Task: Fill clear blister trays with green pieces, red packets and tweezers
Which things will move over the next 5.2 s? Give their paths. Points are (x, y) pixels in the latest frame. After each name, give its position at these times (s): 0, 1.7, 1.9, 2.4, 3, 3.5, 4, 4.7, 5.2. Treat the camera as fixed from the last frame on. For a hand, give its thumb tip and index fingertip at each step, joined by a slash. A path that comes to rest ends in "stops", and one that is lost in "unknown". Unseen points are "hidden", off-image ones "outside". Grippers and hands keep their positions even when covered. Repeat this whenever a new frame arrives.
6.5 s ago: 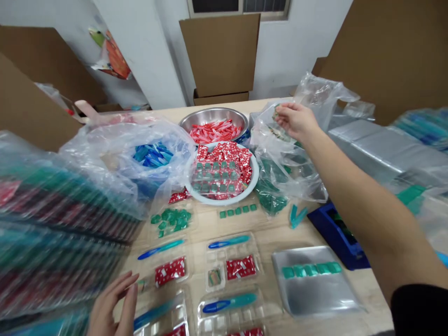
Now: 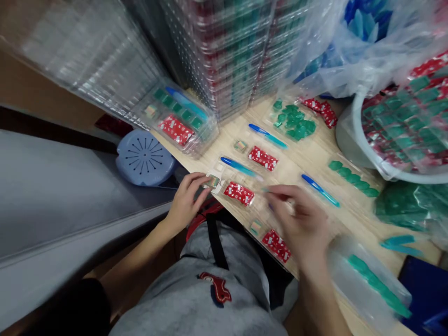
plastic bag of green pieces: (413, 205) (413, 205) (413, 205) (413, 205) outside outside outside stops

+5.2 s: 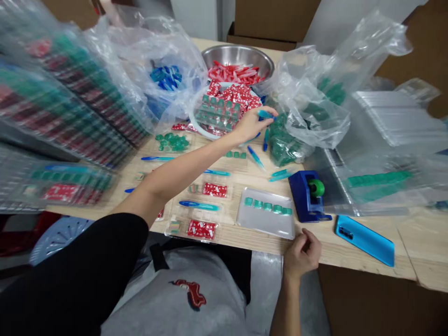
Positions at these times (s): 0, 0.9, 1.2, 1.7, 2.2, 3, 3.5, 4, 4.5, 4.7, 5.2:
clear blister lid with green pieces: (378, 178) (378, 178) (378, 178) (378, 178) (378, 178) (378, 178) (378, 178) (381, 186) (356, 199) (288, 204) (184, 218)
blue and teal pen: (266, 115) (262, 149) (270, 153) (283, 196) (307, 220) (265, 168) stops
blue and teal pen: hidden (259, 146) (260, 148) (262, 183) (245, 164) (248, 159) stops
left hand: (268, 121)/(276, 118) (273, 137)/(272, 139) (273, 145)/(275, 148) (288, 179)/(295, 173) (254, 166)/(254, 164) (245, 183)/(247, 189) outside (352, 199)/(359, 204) (296, 213)/(298, 215) (236, 231)/(251, 228) (173, 224)/(186, 217)
right hand: (305, 235)/(301, 230) (304, 235)/(300, 230) (313, 241)/(308, 234) (296, 218)/(299, 206) (319, 228)/(320, 224) (263, 183)/(259, 176) unknown

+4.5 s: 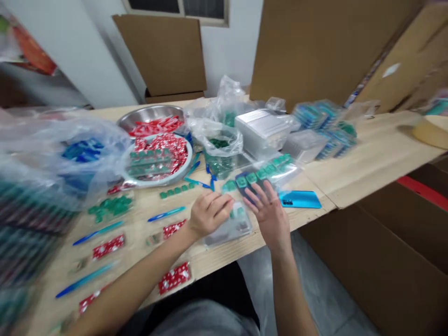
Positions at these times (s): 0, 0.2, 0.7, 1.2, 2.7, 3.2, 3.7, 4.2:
clear blister lid with green pieces: (258, 175) (221, 201) (137, 269) (157, 264) (159, 259) stops
clear blister lid with green pieces: hidden (275, 164) (275, 164) (275, 164) hidden hidden (163, 214) (164, 216)
left hand: (231, 204)/(234, 205) (194, 247)/(202, 236) (126, 281)/(144, 266) (133, 272)/(132, 256) (53, 297)/(68, 283) (130, 264)/(135, 255) (111, 245)/(118, 233) (133, 241)/(141, 233)
right hand: (272, 196)/(260, 180) (233, 219)/(231, 201) (177, 302)/(169, 273) (188, 266)/(185, 252) unknown

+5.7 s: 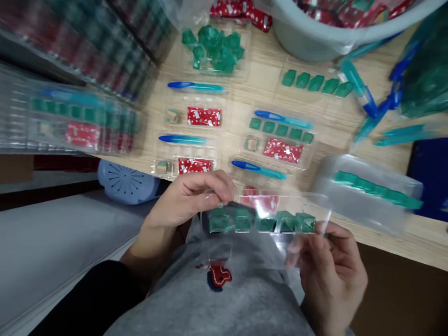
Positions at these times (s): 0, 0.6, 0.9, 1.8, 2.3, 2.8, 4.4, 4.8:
clear blister lid with green pieces: (263, 222) (259, 227) (258, 228) (242, 240) (249, 234) (263, 214) (264, 188) (264, 188)
left hand: (221, 201)/(226, 206) (217, 213)/(216, 217) (215, 209)/(214, 216) (282, 224)/(272, 224) (268, 193)/(255, 193) outside/(229, 21) (221, 76)/(249, 33) (243, 119)/(285, 92)
right hand: (311, 234)/(317, 228) (305, 232)/(308, 228) (304, 231)/(306, 228) (293, 243)/(292, 236) (307, 246)/(305, 238) (308, 232)/(306, 227) outside outside

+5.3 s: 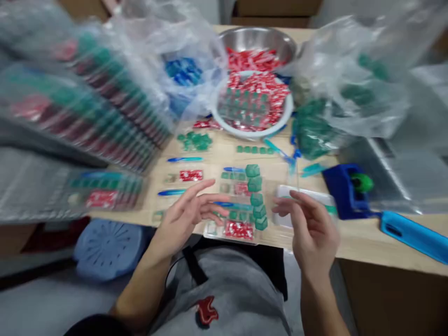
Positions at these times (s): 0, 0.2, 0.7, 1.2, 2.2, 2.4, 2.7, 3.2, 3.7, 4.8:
clear blister tray with blue pen and red packet: (170, 203) (170, 203) (170, 203) (170, 203) (227, 198) (229, 218) (229, 226) (240, 181) (233, 197) (84, 179)
clear blister tray with blue pen and red packet: (233, 221) (233, 221) (233, 221) (233, 221) (233, 221) (233, 221) (229, 231) (240, 185) (233, 201) (84, 183)
clear blister tray with blue pen and red packet: (238, 182) (238, 182) (238, 182) (238, 182) (238, 182) (238, 182) (238, 182) (238, 182) (232, 206) (92, 188)
clear blister lid with green pieces: (234, 216) (234, 216) (234, 216) (234, 216) (231, 221) (230, 223) (229, 224) (240, 179) (233, 195) (82, 176)
clear blister lid with green pieces: (237, 176) (237, 176) (237, 176) (237, 176) (237, 176) (237, 176) (237, 176) (235, 187) (233, 199) (90, 179)
clear blister lid with green pieces: (256, 198) (189, 201) (177, 197) (174, 197) (227, 189) (230, 211) (229, 221) (240, 177) (233, 192) (82, 171)
small striped eraser: (158, 216) (158, 216) (158, 216) (158, 216) (201, 208) (206, 227) (207, 238) (221, 189) (214, 206) hidden
left hand: (200, 194)/(216, 181) (132, 190)/(174, 180) (155, 193)/(154, 184) (151, 194)/(153, 187) (195, 187)/(195, 169) (202, 207)/(204, 190) (204, 218)/(206, 208) (218, 173)/(222, 172) (209, 186)/(212, 179) (43, 166)/(56, 159)
right hand: (291, 206)/(290, 194) (204, 230)/(188, 225) (178, 228)/(168, 221) (196, 203)/(194, 195) (257, 212)/(264, 192) (256, 229)/(260, 211) (253, 240)/(256, 222) (261, 189)/(267, 175) (251, 206)/(262, 191) (90, 205)/(109, 170)

